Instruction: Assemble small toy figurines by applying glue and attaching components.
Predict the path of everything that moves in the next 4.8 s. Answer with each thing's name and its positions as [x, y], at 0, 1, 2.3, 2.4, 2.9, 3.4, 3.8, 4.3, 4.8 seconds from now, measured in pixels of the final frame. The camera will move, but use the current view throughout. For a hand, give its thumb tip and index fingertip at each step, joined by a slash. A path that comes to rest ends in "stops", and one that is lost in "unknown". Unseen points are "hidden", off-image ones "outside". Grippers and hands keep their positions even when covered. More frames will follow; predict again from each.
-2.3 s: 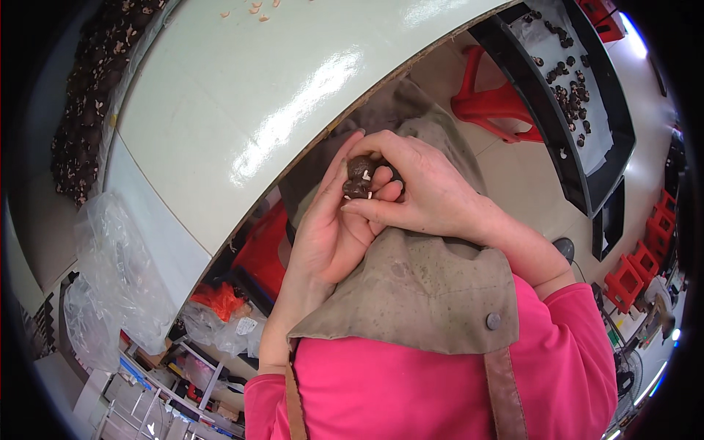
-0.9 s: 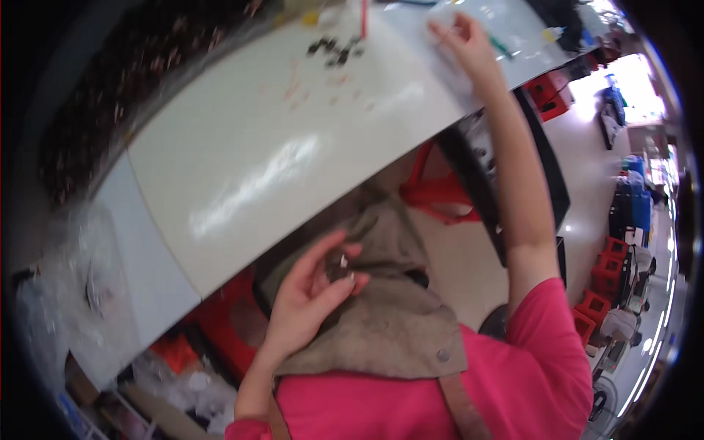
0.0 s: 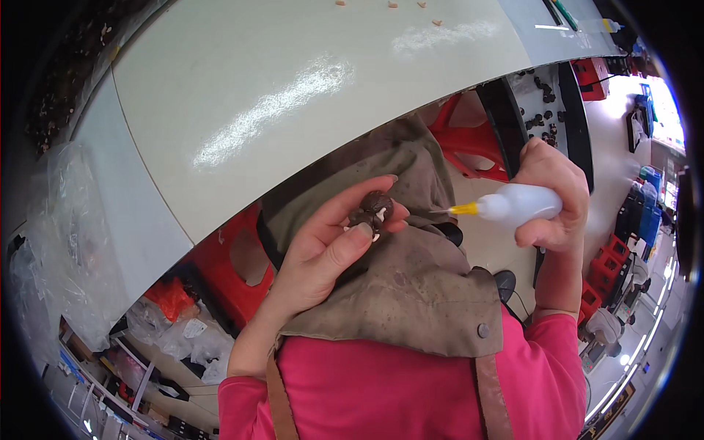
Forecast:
small brown monkey figurine: [372, 213] [374, 223] [389, 237] [389, 236] [371, 225] [387, 223] [389, 222] [395, 227] [388, 236]
white glue bottle with yellow nozzle: [517, 205] [481, 208] [494, 232] [494, 231] [508, 214] [490, 219] [486, 220] [486, 222] [479, 227]
left hand: [366, 229]/[382, 178] [372, 239]/[387, 195] [379, 255]/[414, 209] [378, 253]/[412, 209] [380, 258]/[381, 192] [400, 260]/[383, 193] [399, 262]/[385, 196] [406, 264]/[393, 203] [398, 270]/[391, 211]
right hand: [509, 267]/[516, 185] [472, 254]/[492, 187] [505, 283]/[532, 211] [503, 281]/[530, 209] [491, 266]/[511, 195] [479, 257]/[501, 200] [473, 259]/[498, 204] [471, 263]/[498, 204] [463, 269]/[488, 210]

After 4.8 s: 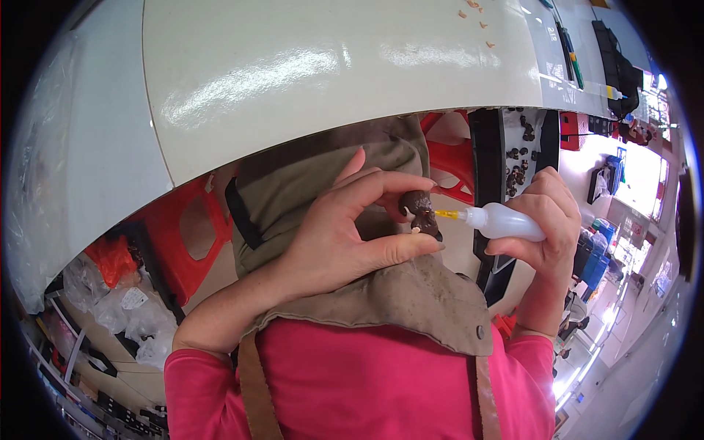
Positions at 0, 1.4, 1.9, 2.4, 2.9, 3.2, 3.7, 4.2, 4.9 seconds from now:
small brown monkey figurine: [421, 214] [423, 179] [429, 187] [438, 197] [436, 91] [433, 82] stops
left hand: [426, 252]/[428, 191] [426, 178]/[421, 147] [440, 178]/[433, 172] [449, 187]/[432, 176] [423, 47]/[441, 75] [426, 41]/[436, 68] [425, 37]/[442, 71] stops
right hand: [484, 259]/[513, 209] [563, 37]/[575, 32] [421, 203]/[442, 153] [432, 204]/[455, 165] [424, 119]/[457, 72] [424, 111]/[451, 67] [420, 109]/[455, 67] [418, 106]/[453, 65] [416, 112]/[448, 66]

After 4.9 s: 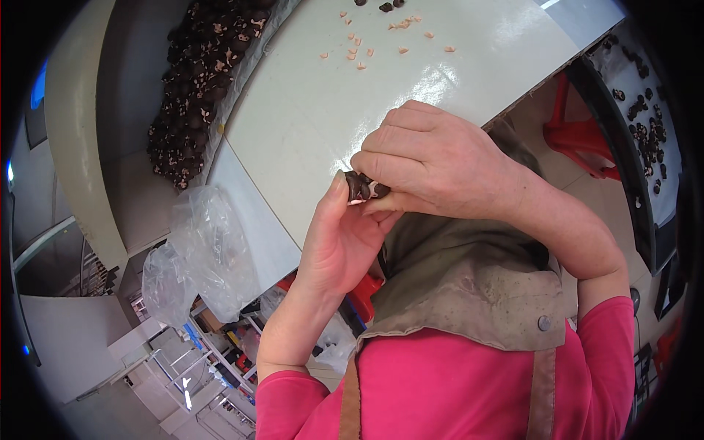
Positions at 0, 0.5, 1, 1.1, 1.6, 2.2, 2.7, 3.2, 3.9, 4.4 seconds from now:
small brown monkey figurine: [365, 187] [367, 185] [366, 185] [366, 185] [367, 184] [367, 184] [369, 184] [363, 185] [367, 183] [396, 217]

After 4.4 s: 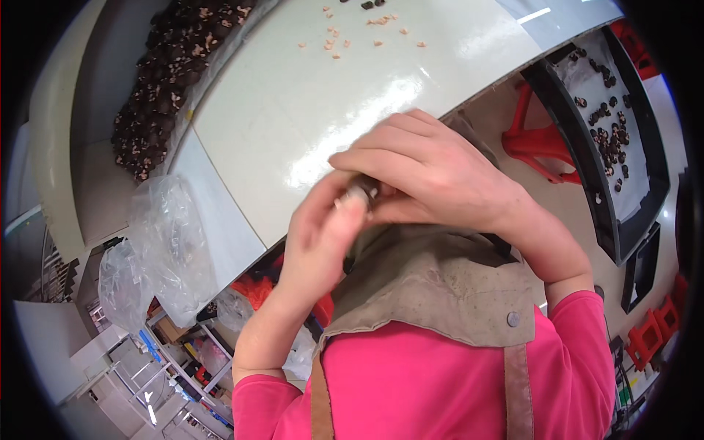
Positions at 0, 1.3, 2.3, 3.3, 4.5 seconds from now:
small brown monkey figurine: [361, 191] [410, 242] [417, 255] [416, 249] [431, 254]
left hand: [349, 188]/[370, 164] [419, 263]/[414, 218] [422, 266]/[422, 231] [423, 259]/[417, 228] [440, 270]/[434, 234]
right hand: [378, 210]/[351, 160] [418, 282]/[393, 204] [420, 249]/[411, 245] [418, 248]/[414, 234] [437, 243]/[413, 223]

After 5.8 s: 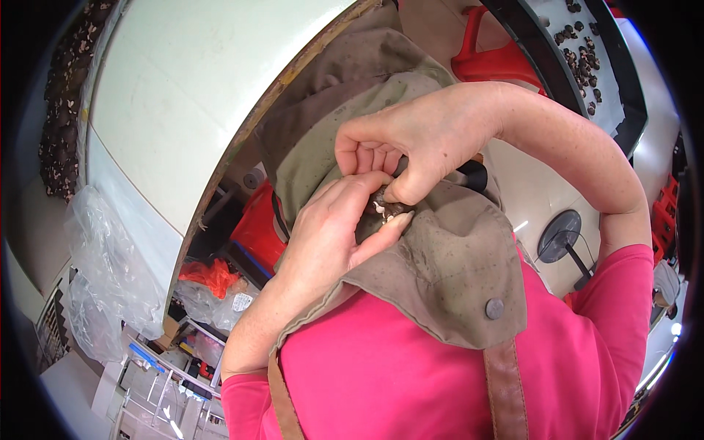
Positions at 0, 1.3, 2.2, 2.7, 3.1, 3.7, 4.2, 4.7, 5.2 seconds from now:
small brown monkey figurine: [391, 205] [392, 206] [391, 205] [390, 205] [389, 203] [369, 180] [341, 164] [331, 167] [333, 161]
right hand: [400, 200]/[367, 176] [397, 199]/[369, 177] [398, 200]/[367, 177] [397, 200]/[366, 177] [395, 198]/[364, 176] [381, 146]/[363, 137] [376, 168]/[355, 121] [360, 173]/[344, 135] [359, 169]/[349, 128]

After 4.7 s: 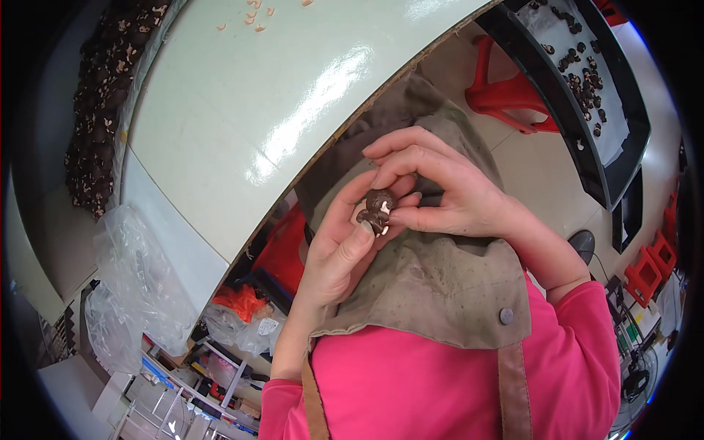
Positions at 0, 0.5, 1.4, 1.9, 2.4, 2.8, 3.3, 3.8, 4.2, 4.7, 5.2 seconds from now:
small brown monkey figurine: [376, 211] [378, 206] [378, 210] [383, 211] [387, 212] [384, 211] [384, 209] [384, 207] [387, 210] [386, 214] [398, 221]
left hand: [369, 224]/[376, 165] [359, 212]/[387, 170] [362, 220]/[380, 177] [383, 228]/[378, 178] unknown
right hand: [398, 216]/[387, 185] [398, 212]/[392, 180] [406, 208]/[391, 186] [410, 211]/[390, 190] [413, 209]/[394, 191] [410, 223]/[397, 193] [399, 232]/[401, 196] [398, 230]/[406, 199] [403, 231]/[403, 202] [401, 235]/[403, 206] [421, 210]/[418, 199]

